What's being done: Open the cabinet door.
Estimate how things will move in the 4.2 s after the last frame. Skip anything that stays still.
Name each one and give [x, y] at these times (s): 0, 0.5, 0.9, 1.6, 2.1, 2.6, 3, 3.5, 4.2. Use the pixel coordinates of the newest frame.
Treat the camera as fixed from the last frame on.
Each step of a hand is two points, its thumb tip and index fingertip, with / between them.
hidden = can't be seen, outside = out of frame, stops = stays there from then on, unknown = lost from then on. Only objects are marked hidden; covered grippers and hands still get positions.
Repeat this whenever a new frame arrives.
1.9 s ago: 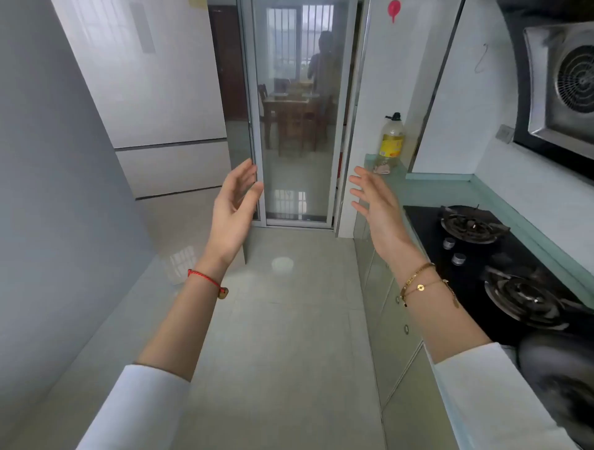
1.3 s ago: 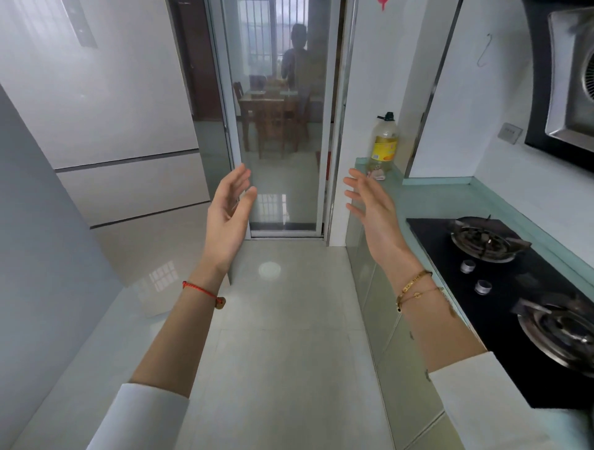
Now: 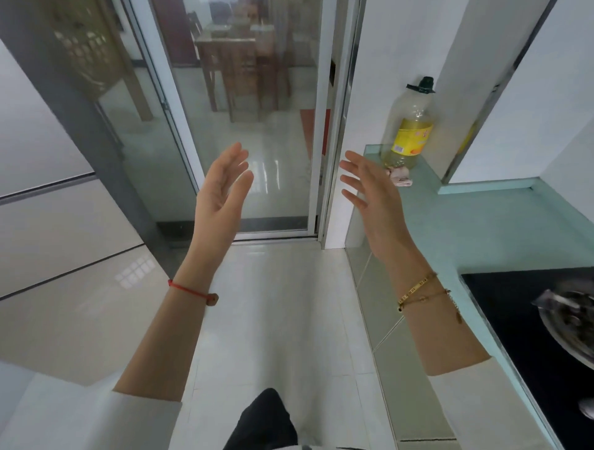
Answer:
pale green cabinet door: [356, 243] [356, 243] [356, 243] [356, 243] [356, 243] [356, 243] [356, 243] [373, 226] [338, 221]
left hand: [248, 174]/[240, 147] [266, 104]/[265, 89] [302, 90]/[306, 81] [381, 97]/[390, 92] [365, 113]/[376, 113] [355, 162]/[363, 164] [369, 200]/[376, 200] [374, 210]/[384, 206] [326, 203]/[336, 195]
right hand: [360, 163]/[347, 154] [338, 106]/[330, 102] [361, 101]/[358, 99] [423, 118]/[425, 118] [389, 133]/[395, 134] [370, 175]/[375, 177] [371, 212]/[374, 211] [376, 219]/[384, 216] [331, 200]/[332, 196]

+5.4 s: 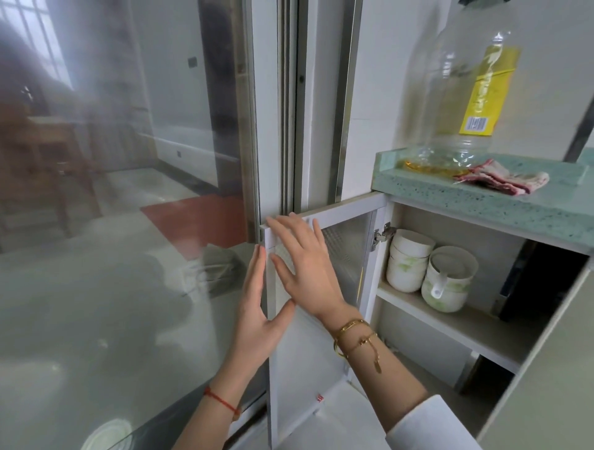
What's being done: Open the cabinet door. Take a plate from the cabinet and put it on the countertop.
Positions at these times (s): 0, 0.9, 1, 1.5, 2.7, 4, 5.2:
pale green cabinet door: [320, 329] [390, 280] stops
pale green cabinet door: [552, 380] [552, 380] [552, 380] outside hidden outside outside
blue and white floral plate: hidden hidden hidden hidden outside outside [539, 440]
left hand: [297, 298]/[265, 247] [561, 324]/[539, 282] outside/[562, 276] [583, 313]/[585, 295] unknown
right hand: [277, 253]/[270, 219] outside outside outside unknown

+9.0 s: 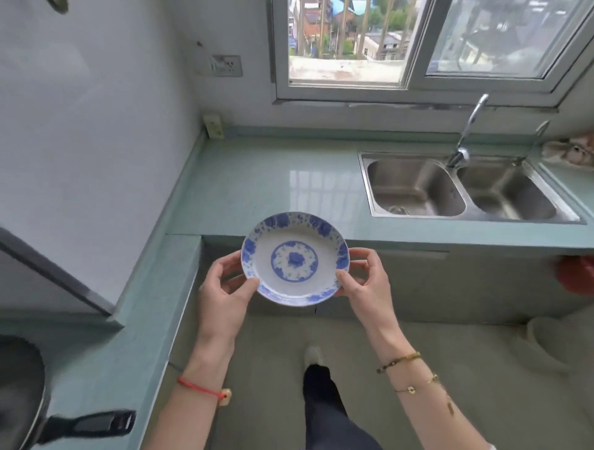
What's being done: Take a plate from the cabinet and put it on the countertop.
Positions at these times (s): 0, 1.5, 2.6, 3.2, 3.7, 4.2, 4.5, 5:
blue and white floral plate: [294, 260] [255, 158] [255, 159] [255, 159] hidden hidden hidden hidden
left hand: [256, 279]/[246, 253] [240, 164]/[235, 156] [232, 141]/[226, 136] [287, 318]/[262, 330] unknown
right hand: [338, 270]/[344, 254] [272, 159]/[275, 155] [264, 136]/[261, 135] [274, 254]/[261, 255] outside unknown

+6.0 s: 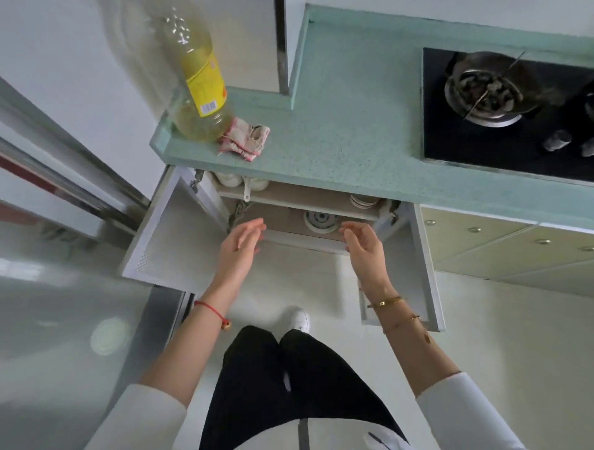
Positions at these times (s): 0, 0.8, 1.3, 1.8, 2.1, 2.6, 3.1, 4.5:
blue and white floral plate: [321, 219] [321, 219] [318, 218] [318, 219] [314, 223] [313, 241] [358, 216] outside
left hand: [258, 230]/[266, 219] [299, 223]/[298, 218] [309, 217]/[308, 215] [310, 220]/[310, 217] [306, 226]/[304, 227] [295, 252]/[292, 241] [323, 231]/[323, 210] outside
right hand: [348, 232]/[342, 227] [332, 234]/[331, 234] [333, 220]/[336, 218] [334, 222]/[337, 221] [331, 231]/[334, 228] [329, 256]/[333, 253] [381, 252]/[388, 243] outside

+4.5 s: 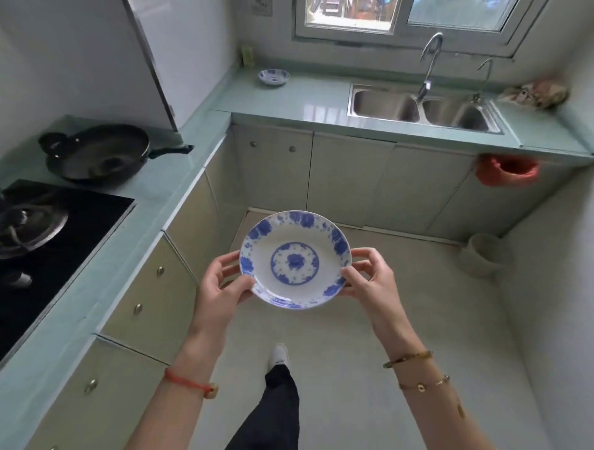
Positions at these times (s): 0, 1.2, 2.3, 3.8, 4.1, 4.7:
blue and white floral plate: [295, 261] [311, 64] [316, 68] [320, 71] [320, 71] hidden
left hand: [252, 280]/[246, 255] [291, 77]/[288, 67] [304, 76]/[301, 73] [279, 48]/[278, 47] [274, 63]/[270, 62] [340, 161]/[329, 163]
right hand: [344, 271]/[343, 259] [330, 75]/[333, 73] [330, 77]/[331, 77] [304, 45]/[300, 43] [288, 51]/[283, 50] [300, 133]/[297, 132]

